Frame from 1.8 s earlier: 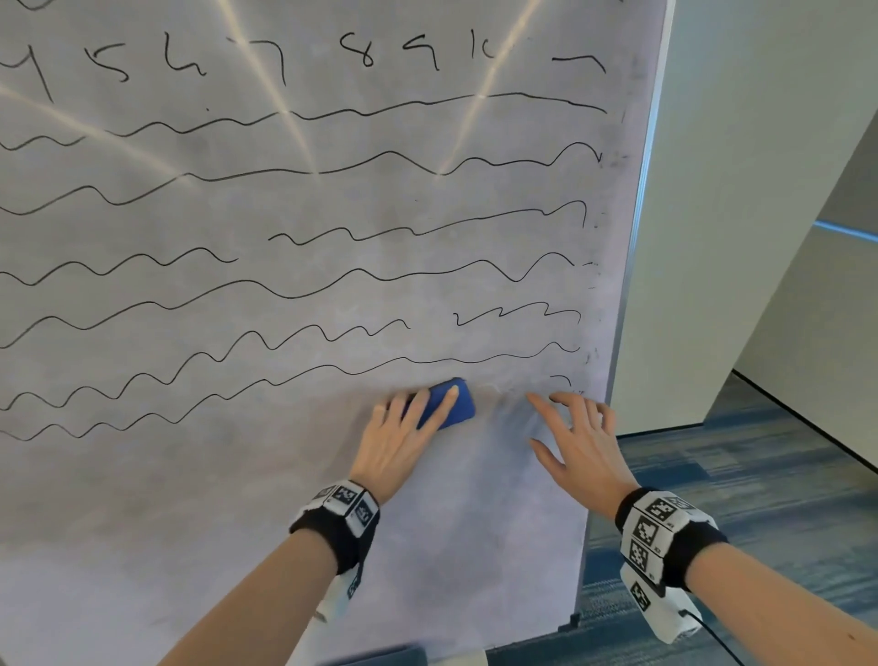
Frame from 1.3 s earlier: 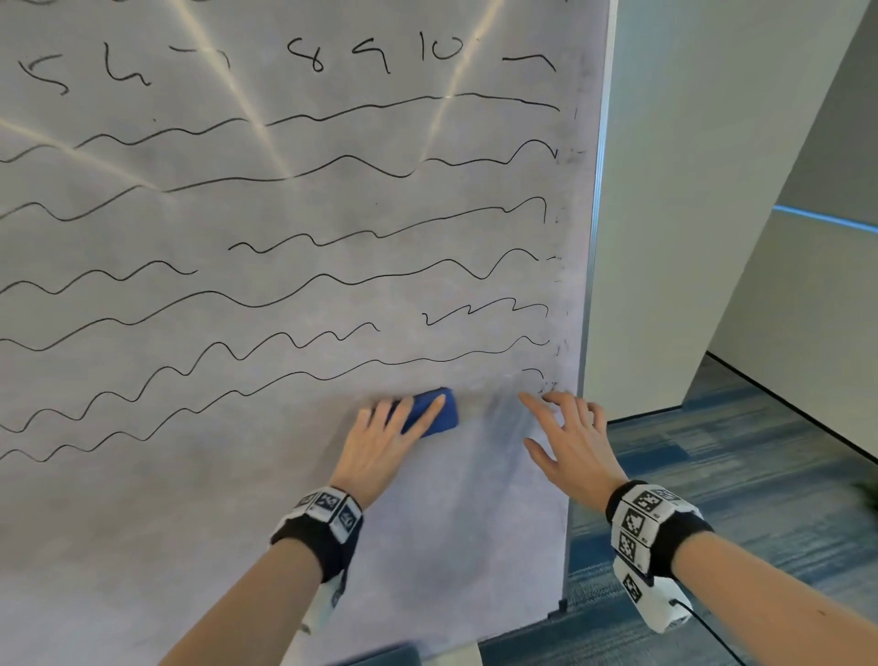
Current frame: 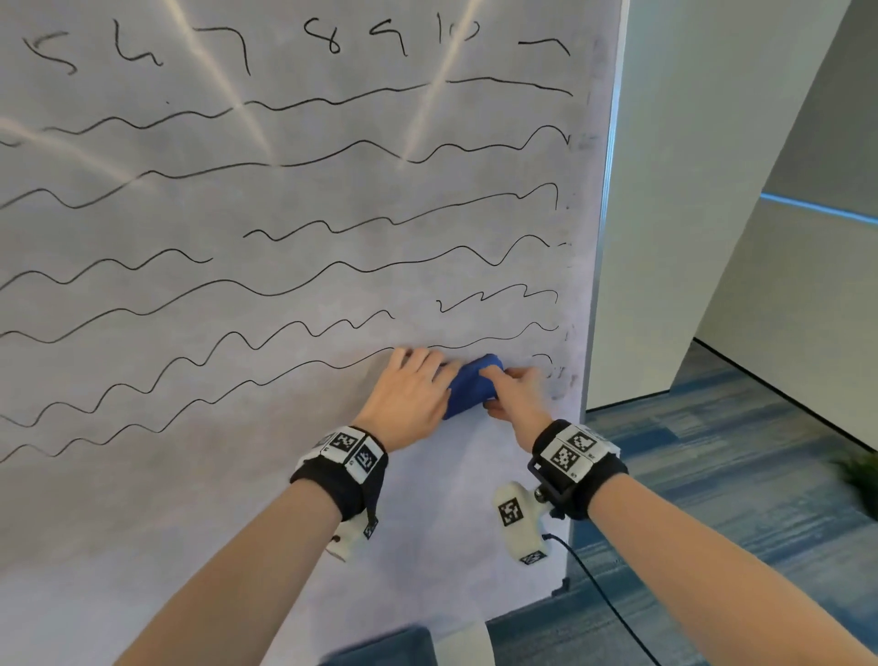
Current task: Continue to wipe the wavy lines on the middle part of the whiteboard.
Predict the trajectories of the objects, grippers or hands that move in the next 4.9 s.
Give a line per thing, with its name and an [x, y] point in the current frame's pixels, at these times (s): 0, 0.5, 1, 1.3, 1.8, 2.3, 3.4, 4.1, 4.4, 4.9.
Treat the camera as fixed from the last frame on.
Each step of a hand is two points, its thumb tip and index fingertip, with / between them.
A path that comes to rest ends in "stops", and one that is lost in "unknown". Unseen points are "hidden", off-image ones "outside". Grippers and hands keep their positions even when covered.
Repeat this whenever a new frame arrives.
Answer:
blue whiteboard eraser: [471, 384] [543, 383] [538, 381] [534, 398] [547, 371] [529, 344] [521, 371] [459, 357] [489, 350] [426, 361]
left hand: [444, 391]/[450, 365] [455, 383]/[459, 358] [480, 363]/[485, 341] [485, 362]/[490, 339] [475, 360]/[481, 339] [471, 348]/[476, 329] [440, 347]/[446, 324] [430, 354]/[435, 333] [394, 361]/[402, 338] [370, 376]/[372, 351]
right hand: [482, 368]/[498, 375] [544, 362]/[576, 365] [542, 360]/[570, 363] [536, 376]/[565, 379] [550, 350]/[582, 357] [527, 322]/[561, 325] [508, 354]/[540, 350] [440, 362]/[470, 343] [472, 357]/[499, 336] [412, 375]/[429, 343]

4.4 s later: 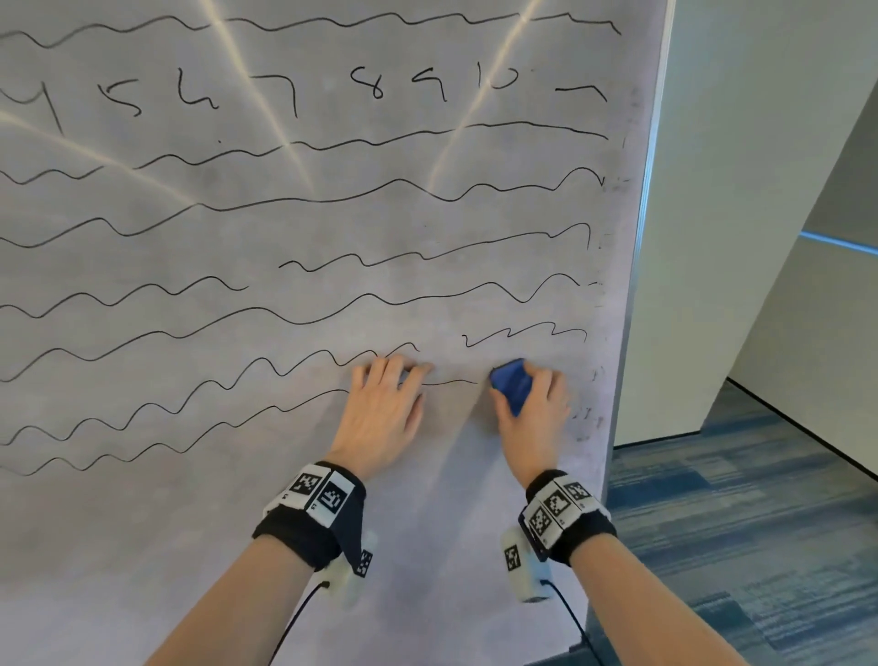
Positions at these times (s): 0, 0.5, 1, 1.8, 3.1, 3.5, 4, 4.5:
blue whiteboard eraser: [513, 387] [448, 396] [421, 413] [392, 407] [370, 430] [362, 409] [374, 409] [376, 408]
left hand: [417, 395]/[425, 371] [392, 409]/[395, 383] [374, 410]/[377, 385] [339, 411]/[343, 385] [266, 429]/[273, 399] [269, 440]/[275, 406] [351, 450]/[354, 400] [364, 424]/[409, 413]
right hand: [495, 393]/[525, 373] [434, 409]/[453, 378] [411, 432]/[421, 396] [383, 434]/[385, 393] [361, 461]/[339, 431] [352, 440]/[336, 402] [408, 437]/[384, 394] [420, 403]/[431, 357]

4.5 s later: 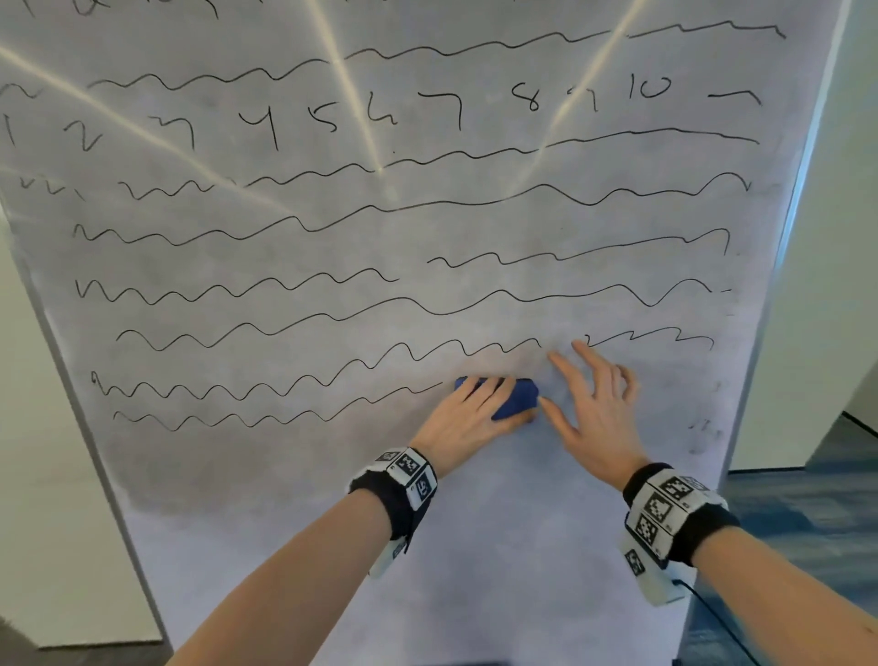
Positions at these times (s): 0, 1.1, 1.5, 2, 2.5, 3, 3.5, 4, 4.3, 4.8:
blue whiteboard eraser: [498, 397] [405, 393] [342, 419] [331, 430] [346, 425] [351, 414] [293, 428] [273, 428] [276, 435] [233, 439]
left hand: [486, 411]/[530, 405] [383, 409]/[432, 388] [308, 434]/[372, 415] [306, 440]/[365, 429] [335, 429]/[377, 425] [326, 426]/[376, 420] [258, 444]/[323, 420] [243, 450]/[307, 419] [245, 451]/[313, 431] [205, 450]/[271, 440]
right hand: [546, 395]/[557, 353] [461, 423]/[469, 385] [445, 420]/[451, 384] [428, 418]/[436, 382] [378, 422]/[386, 387] [370, 419]/[380, 384] [373, 428]/[381, 394] [376, 423]/[381, 389] [337, 415]/[345, 381] [290, 425]/[303, 393]

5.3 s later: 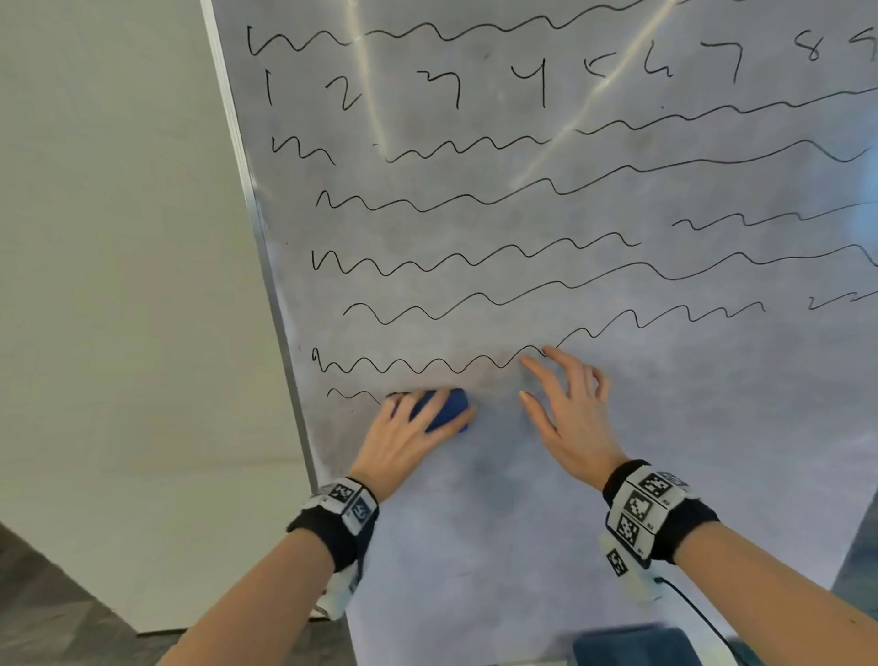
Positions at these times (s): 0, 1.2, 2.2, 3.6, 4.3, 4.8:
blue whiteboard eraser: [431, 411] [371, 407] [372, 420] [344, 365] [343, 365] [371, 392]
left hand: [411, 422]/[464, 406] [344, 430]/[403, 395] [334, 447]/[402, 407] [326, 437]/[295, 388] [319, 447]/[288, 392] [337, 428]/[309, 372]
right hand: [529, 389]/[526, 357] [485, 395]/[483, 364] [466, 395]/[463, 366] [360, 393]/[336, 345] [369, 388]/[335, 348] [394, 416]/[359, 378]

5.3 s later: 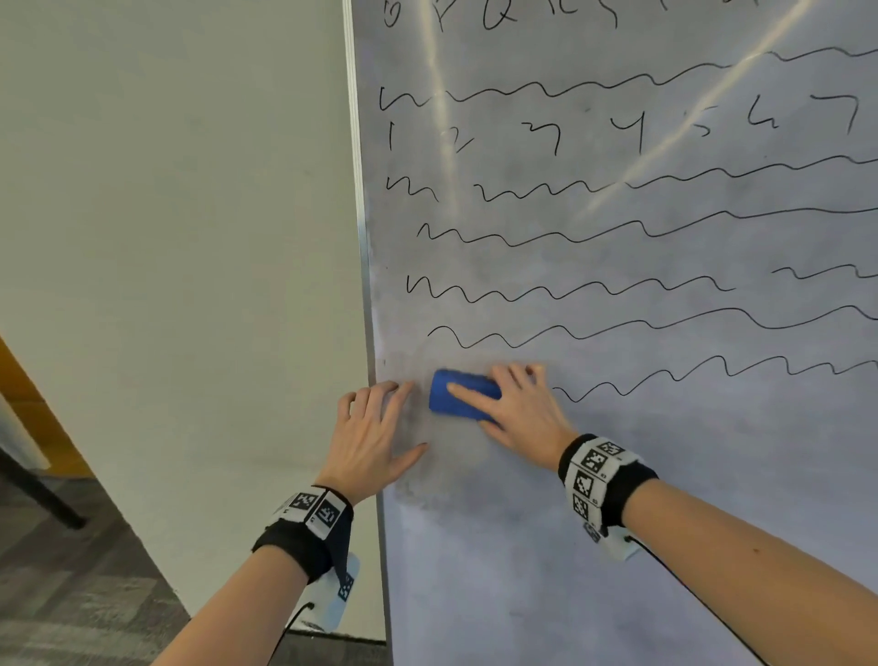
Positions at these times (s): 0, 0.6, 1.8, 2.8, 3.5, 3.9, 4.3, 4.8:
blue whiteboard eraser: [466, 395] [496, 424] [528, 433] [573, 416] [612, 400] [622, 424] [656, 398] [671, 415]
left hand: [425, 443]/[406, 385] [449, 444]/[431, 386] [485, 443]/[469, 385] [530, 449]/[511, 389] [562, 444]/[545, 385] [583, 440]/[567, 379] [604, 441]/[587, 378] [635, 443]/[618, 381]
right hand: [489, 422]/[459, 381] [521, 443]/[487, 408] [545, 461]/[523, 418] [591, 440]/[571, 399] [622, 431]/[613, 384] [638, 451]/[619, 409] [669, 423]/[656, 378] [686, 443]/[670, 398]

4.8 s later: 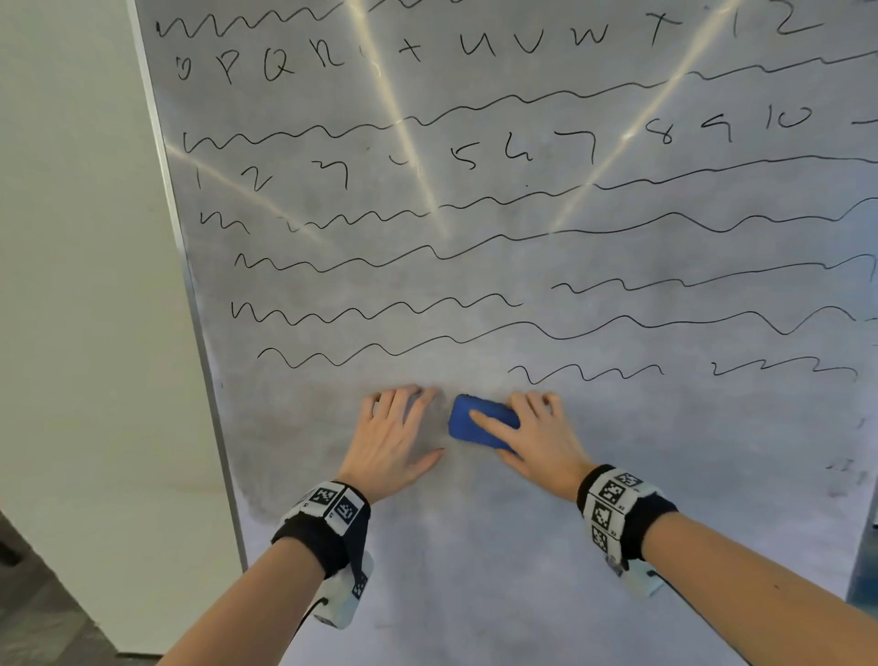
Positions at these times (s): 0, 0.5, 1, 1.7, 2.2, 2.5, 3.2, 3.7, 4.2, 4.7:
blue whiteboard eraser: [486, 423] [493, 421] [481, 401] [521, 406] [526, 390] [537, 397] [553, 401] [562, 380] [600, 394] [630, 378]
left hand: [442, 451]/[432, 393] [480, 456]/[483, 399] [465, 414]/[523, 401] [497, 423]/[544, 394] [497, 400]/[549, 377] [512, 409]/[563, 387] [517, 418]/[570, 396] [529, 395]/[580, 368] [573, 402]/[615, 379] [604, 391]/[649, 370]
right hand: [503, 449]/[479, 407] [510, 447]/[500, 405] [564, 398]/[568, 356] [620, 410]/[620, 371] [645, 415]/[646, 378] [645, 421]/[644, 385] [645, 427]/[646, 395] [661, 391]/[656, 358] [719, 385]/[708, 353] [732, 385]/[721, 351]

